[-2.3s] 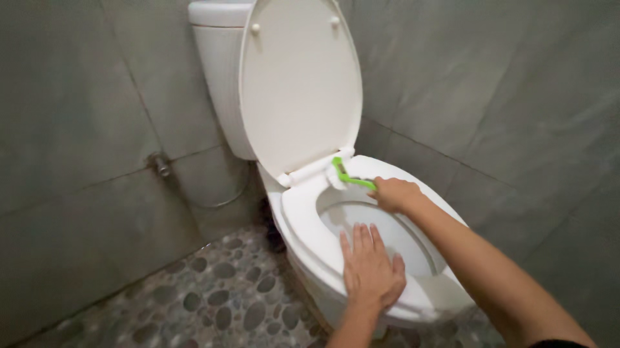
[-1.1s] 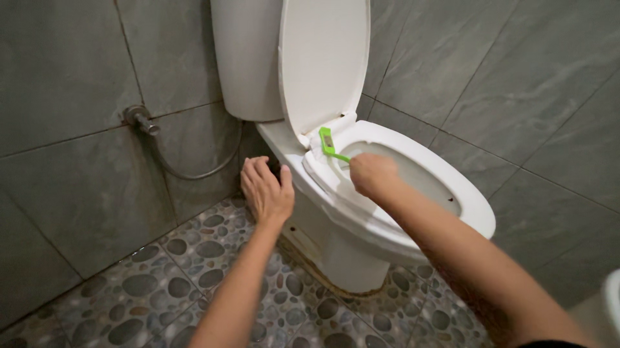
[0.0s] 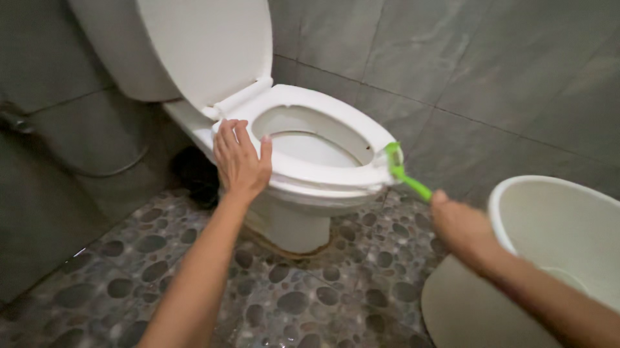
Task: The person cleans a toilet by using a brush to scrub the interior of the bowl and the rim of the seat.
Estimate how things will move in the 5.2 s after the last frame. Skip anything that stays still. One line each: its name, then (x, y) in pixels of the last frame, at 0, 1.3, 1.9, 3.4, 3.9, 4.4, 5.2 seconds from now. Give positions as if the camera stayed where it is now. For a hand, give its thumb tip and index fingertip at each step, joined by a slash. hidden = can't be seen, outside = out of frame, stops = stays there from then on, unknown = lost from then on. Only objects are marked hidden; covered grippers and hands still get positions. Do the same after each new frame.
green scrub brush with white bristles: (404, 178) (409, 188) (382, 225) (400, 204) (405, 210) (414, 193) (413, 193)
left hand: (269, 140)/(246, 123) (324, 164)/(310, 140) (323, 164)/(308, 141) (340, 173)/(317, 146) (345, 170)/(315, 141) (349, 173)/(319, 141) (350, 173)/(319, 142)
right hand: (439, 204)/(444, 216) (406, 223)/(417, 225) (382, 280)/(396, 260) (383, 254)/(397, 244) (406, 262)/(417, 241) (423, 242)/(430, 236) (415, 239)/(421, 242)

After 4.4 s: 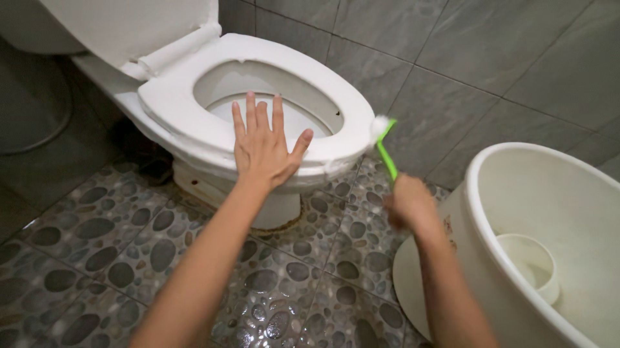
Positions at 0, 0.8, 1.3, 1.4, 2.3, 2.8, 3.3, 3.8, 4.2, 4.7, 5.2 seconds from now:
green scrub brush with white bristles: (384, 152) (383, 151) (381, 151) (375, 164) (380, 157) (380, 150) (367, 170) (321, 174) (237, 157) (220, 158) (344, 167)
left hand: (310, 133)/(274, 95) (311, 133)/(274, 97) (313, 133)/(274, 97) (312, 133)/(274, 96) (313, 132)/(274, 97) (310, 133)/(273, 100) (237, 128)/(201, 101) (140, 150)/(102, 127) (130, 154)/(89, 135) (134, 156)/(98, 136) (144, 149)/(104, 127)
right hand: (392, 203)/(400, 196) (385, 200)/(391, 202) (379, 199)/(382, 203) (379, 215)/(386, 203) (382, 200)/(393, 196) (385, 196)/(393, 189) (386, 208)/(392, 200) (356, 203)/(359, 190) (285, 182)/(292, 169) (269, 187)/(273, 179) (366, 201)/(379, 209)

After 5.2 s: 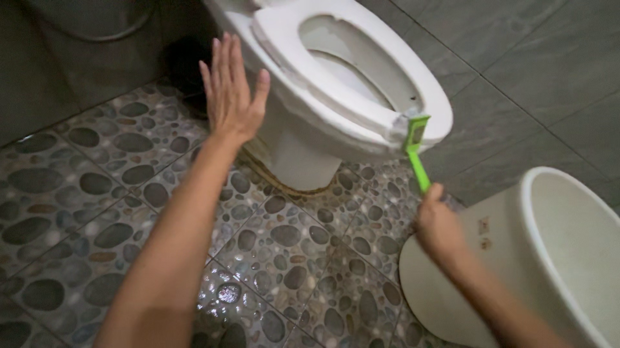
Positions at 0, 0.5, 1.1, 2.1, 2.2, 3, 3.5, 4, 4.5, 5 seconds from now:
green scrub brush with white bristles: (415, 159) (427, 166) (443, 158) (427, 119) (427, 107) (418, 137) outside outside outside outside
white oval toilet seat: (356, 66) (356, 66) (356, 66) (356, 66) (356, 66) (356, 66) outside outside outside outside
left hand: (262, 71)/(229, 34) (334, 81)/(311, 36) (392, 54)/(367, 6) (439, 65)/(396, 39) (442, 63)/(398, 40) (489, 48)/(434, 7) unknown
right hand: (429, 195)/(431, 207) (413, 203)/(428, 198) (447, 173)/(442, 185) (462, 152)/(449, 132) (456, 133)/(448, 115) (457, 162)/(448, 155) (584, 15)/(555, 14) outside outside outside

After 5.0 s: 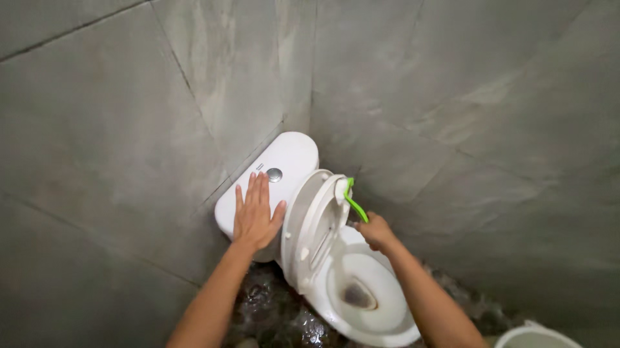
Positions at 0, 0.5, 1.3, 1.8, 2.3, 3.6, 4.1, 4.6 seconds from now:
green scrub brush with white bristles: (352, 202) (332, 195) (321, 183) (321, 180) (318, 187) (317, 178) stops
white oval toilet seat: (322, 227) (291, 216) stops
left hand: (284, 202)/(262, 174) (277, 192)/(268, 166) (288, 174)/(279, 153) (294, 155)/(292, 138) (299, 156)/(299, 141) (305, 161)/(301, 141) (306, 161)/(305, 141) (304, 163)/(309, 144)
right hand: (355, 223)/(360, 219) (332, 218)/(343, 221) (331, 209)/(334, 211) (313, 213)/(319, 215) (323, 209)/(328, 209) (324, 198)/(326, 194) (328, 204)/(331, 197) (330, 206)/(332, 199)

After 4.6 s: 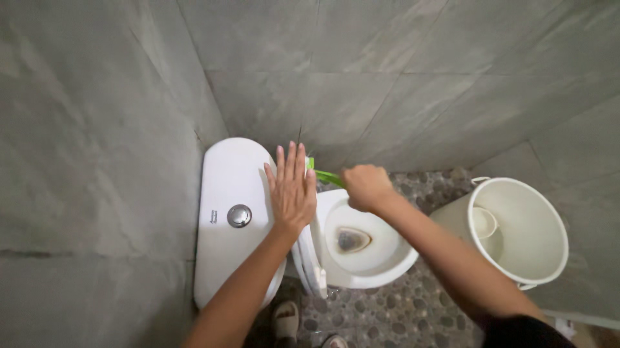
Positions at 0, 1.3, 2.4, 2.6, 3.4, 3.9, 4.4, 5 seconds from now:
green scrub brush with white bristles: (321, 174) (322, 171) (327, 176) (328, 191) (328, 178) (331, 172) (331, 168) (333, 173)
left hand: (311, 170)/(299, 144) (313, 172)/(294, 149) (312, 171)/(296, 149) (312, 170)/(297, 148) (314, 170)/(299, 147) (325, 170)/(301, 147) (328, 167)/(300, 145) (332, 167)/(304, 144)
right hand: (357, 195)/(353, 186) (350, 195)/(349, 189) (331, 194)/(331, 197) (339, 219)/(339, 222) (343, 200)/(342, 196) (349, 183)/(349, 178) (352, 174)/(353, 169) (344, 176)/(346, 170)

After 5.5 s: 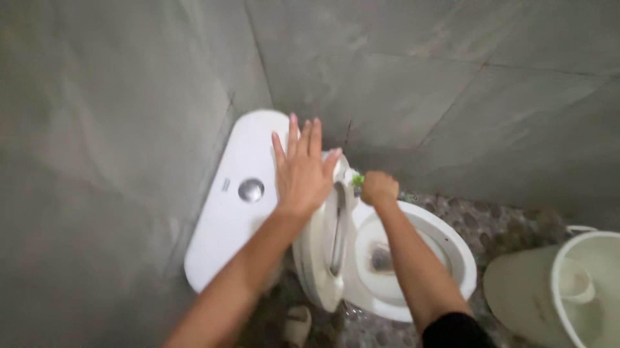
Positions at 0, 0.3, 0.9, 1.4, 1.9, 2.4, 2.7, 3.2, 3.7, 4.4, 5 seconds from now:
green scrub brush with white bristles: (357, 180) (358, 166) (356, 171) (362, 170) (364, 179) (356, 161) (362, 181) (362, 173) (364, 178) (352, 159) (341, 165)
left hand: (337, 148)/(311, 118) (329, 158)/(299, 129) (344, 156)/(303, 129) (340, 155)/(303, 136) (340, 156)/(303, 137) (335, 154)/(300, 137) (335, 151)/(299, 135) (334, 151)/(300, 137) (332, 150)/(299, 136) (328, 150)/(297, 137) (317, 146)/(295, 134)
right hand: (367, 186)/(370, 179) (374, 176)/(382, 169) (367, 174)/(372, 168) (381, 166)/(383, 159) (381, 175)/(381, 168) (371, 157)/(375, 151) (371, 170)/(372, 168) (379, 170)/(381, 164) (377, 173)/(382, 165) (364, 175)/(366, 175) (348, 190)/(351, 185)

